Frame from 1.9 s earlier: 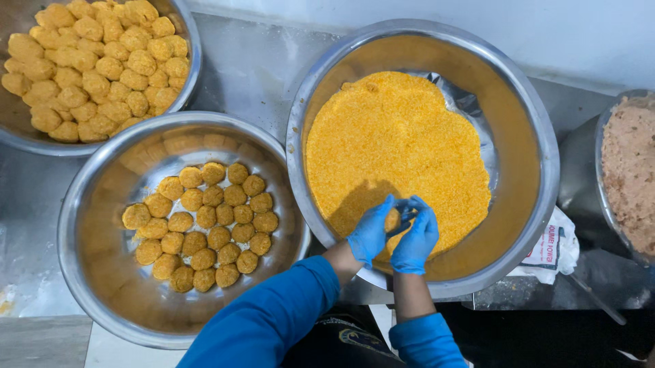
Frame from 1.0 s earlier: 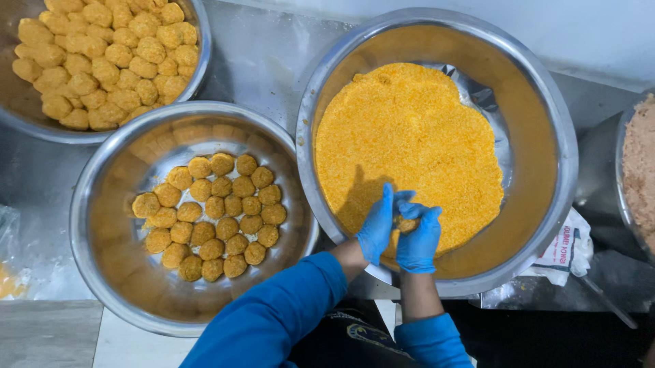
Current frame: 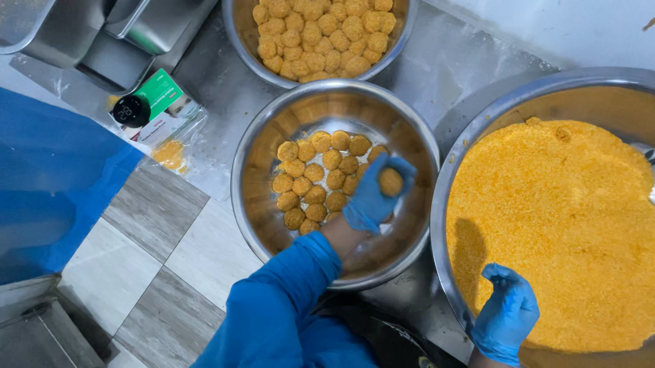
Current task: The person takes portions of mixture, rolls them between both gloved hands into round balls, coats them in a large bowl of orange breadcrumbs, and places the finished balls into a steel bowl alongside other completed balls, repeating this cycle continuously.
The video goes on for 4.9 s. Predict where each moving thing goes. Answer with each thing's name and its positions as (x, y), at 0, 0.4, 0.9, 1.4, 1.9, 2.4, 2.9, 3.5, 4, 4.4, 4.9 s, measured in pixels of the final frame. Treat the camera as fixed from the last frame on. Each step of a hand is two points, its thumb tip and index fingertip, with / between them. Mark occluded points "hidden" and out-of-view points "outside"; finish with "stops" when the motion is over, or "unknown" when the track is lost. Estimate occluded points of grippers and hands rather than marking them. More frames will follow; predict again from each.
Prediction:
breadcrumb-coated ball: (390, 182) (307, 134) (297, 141) stops
breadcrumb-coated ball: hidden hidden (598, 232) (598, 232) (570, 254) (559, 249) (550, 244) (466, 246) (499, 281) (493, 280) (504, 289)
left hand: (388, 162)/(402, 170) (298, 131)/(322, 126) (460, 212)/(475, 223) (488, 259)/(480, 234) (464, 238)/(464, 227) (462, 247)/(463, 235) (469, 239)/(467, 239) (453, 210)/(466, 227) (485, 243)/(493, 249) (480, 234)/(486, 255) (484, 237)/(493, 261)
right hand: (519, 284)/(499, 273) (512, 278)/(495, 268) (466, 274)/(478, 262) (443, 264)/(465, 260) (539, 235)/(550, 239) (582, 217)/(598, 229) (511, 234)/(523, 227) (467, 257)/(488, 252) (509, 275)/(487, 258) (504, 284)/(488, 257) (506, 287)/(494, 265)

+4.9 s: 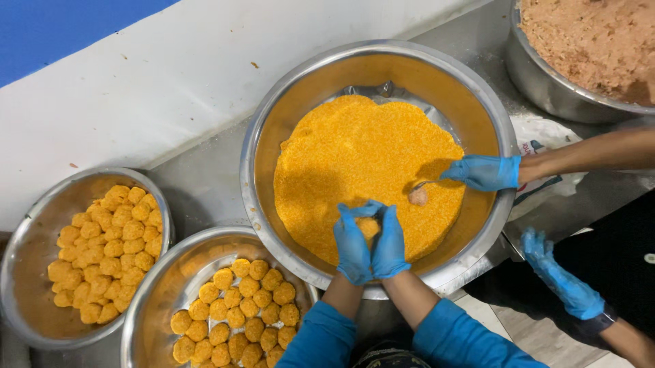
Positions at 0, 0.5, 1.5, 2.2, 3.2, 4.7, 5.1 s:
breadcrumb-coated ball: (368, 227) (376, 227) hidden hidden (381, 221) (199, 275) (186, 292)
left hand: (342, 209)/(369, 209) (356, 208)/(376, 207) (369, 203)/(389, 201) (370, 192)/(396, 190) (375, 191)/(396, 184) (203, 278)/(214, 253) (293, 216)/(311, 204)
right hand: (387, 213)/(369, 212) (392, 209)/(375, 208) (417, 198)/(393, 205) (394, 206)/(394, 201) (423, 195)/(401, 195) (407, 189)/(400, 194) (385, 232)/(386, 201)

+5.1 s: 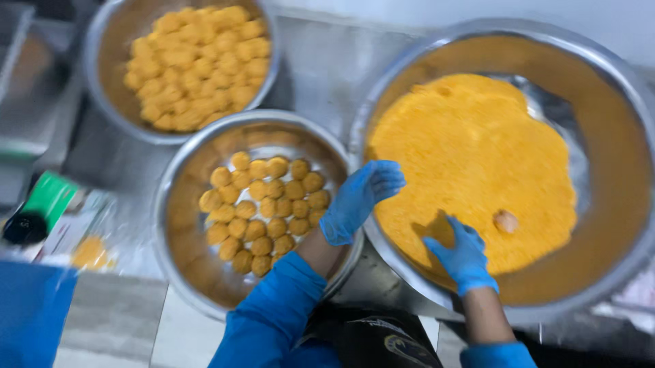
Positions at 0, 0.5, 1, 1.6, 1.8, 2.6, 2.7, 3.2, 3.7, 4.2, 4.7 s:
breadcrumb-coated ball: (506, 222) (506, 222) (506, 222) (484, 221) (477, 221) (456, 233) (452, 234) stops
left hand: (367, 169)/(389, 170) (422, 212)/(408, 201) (428, 218)/(422, 201) (414, 230)/(412, 226) (418, 223)/(422, 226) (439, 207)/(458, 213) (436, 204)/(456, 220) (432, 204)/(456, 221) (440, 208)/(458, 221) (437, 208)/(458, 224) (432, 207)/(452, 215)
right hand: (427, 240)/(448, 215) (415, 217)/(416, 216) (462, 233)/(466, 244) (464, 214)/(495, 211) (448, 216)/(459, 204) (469, 220)/(454, 217) (472, 228)/(465, 215) (465, 226)/(454, 221) (474, 229)/(463, 219) (465, 228)/(456, 223) (461, 229)/(448, 220)

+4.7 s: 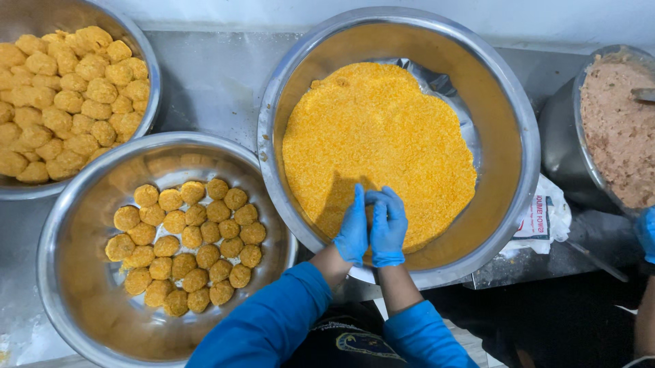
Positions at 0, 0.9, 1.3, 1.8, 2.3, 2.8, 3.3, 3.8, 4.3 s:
breadcrumb-coated ball: (376, 213) (378, 221) (382, 218) (389, 214) (388, 216) (390, 212) (390, 213) (388, 212) (381, 204)
left hand: (361, 189)/(380, 192) (361, 188)/(387, 189) (367, 187)/(389, 190) (375, 191)/(388, 185) (371, 186)/(392, 187) (374, 182)/(398, 184) (378, 181)/(398, 186) (374, 180)/(396, 186) (368, 181)/(390, 183)
right hand: (387, 203)/(376, 197) (402, 200)/(386, 198) (403, 199)/(381, 205) (416, 197)/(391, 197) (422, 198)/(394, 199) (415, 196)/(394, 193) (415, 197)/(397, 191) (410, 194)/(392, 199) (427, 190)/(402, 187)

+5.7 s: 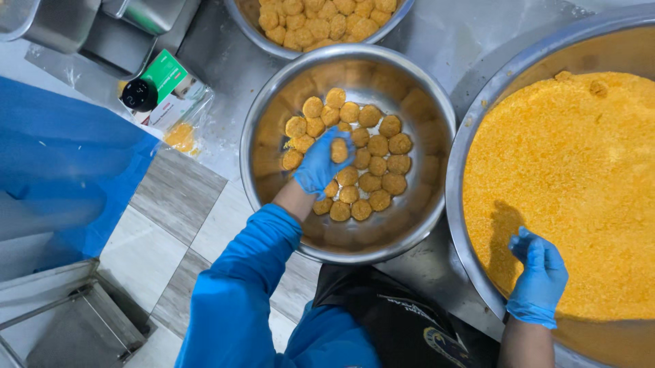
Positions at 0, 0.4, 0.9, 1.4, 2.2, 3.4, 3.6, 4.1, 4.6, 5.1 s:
breadcrumb-coated ball: (339, 150) (338, 131) (353, 111) (548, 267) (542, 309) (506, 237) (510, 249) (518, 263) (515, 262) (524, 264)
left hand: (339, 130)/(351, 137) (295, 121)/(336, 113) (309, 111)/(347, 91) (484, 223)/(530, 220) (498, 236)/(534, 270) (489, 208)/(515, 222) (488, 217)/(517, 230) (505, 232)/(515, 233) (506, 223)/(526, 235) (507, 218)/(536, 235)
right hand: (537, 243)/(527, 238) (531, 245)/(519, 239) (530, 244)/(519, 238) (583, 274)/(523, 231) (595, 340)/(539, 269) (537, 244)/(537, 231) (531, 250)/(536, 232) (552, 256)/(522, 238) (553, 261)/(522, 241) (562, 260)/(519, 247)

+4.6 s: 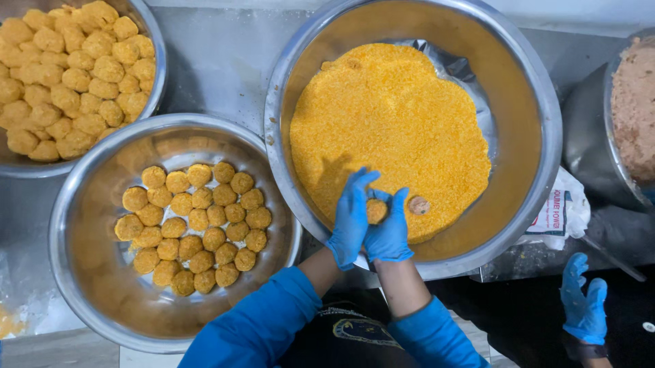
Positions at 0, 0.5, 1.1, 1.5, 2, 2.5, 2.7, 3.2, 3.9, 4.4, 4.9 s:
breadcrumb-coated ball: (375, 211) (378, 209) (379, 205) (371, 203) (197, 172) (170, 170) stops
left hand: (356, 186)/(376, 183) (353, 182)/(380, 180) (373, 179)/(392, 182) (358, 174)/(380, 177) (177, 166)/(198, 151) (316, 177)/(327, 172) (355, 189)/(344, 183) (378, 192)/(385, 192) (372, 194)/(368, 193) (372, 177)/(382, 179) (366, 175)/(384, 178)
right hand: (404, 189)/(378, 188) (405, 186)/(378, 195) (403, 195)/(395, 185) (405, 189)/(394, 184) (403, 188)/(395, 183) (345, 201)/(369, 191) (351, 191)/(359, 197) (422, 179)/(411, 183) (396, 178)/(399, 187) (400, 174)/(391, 179) (404, 175)/(383, 178)

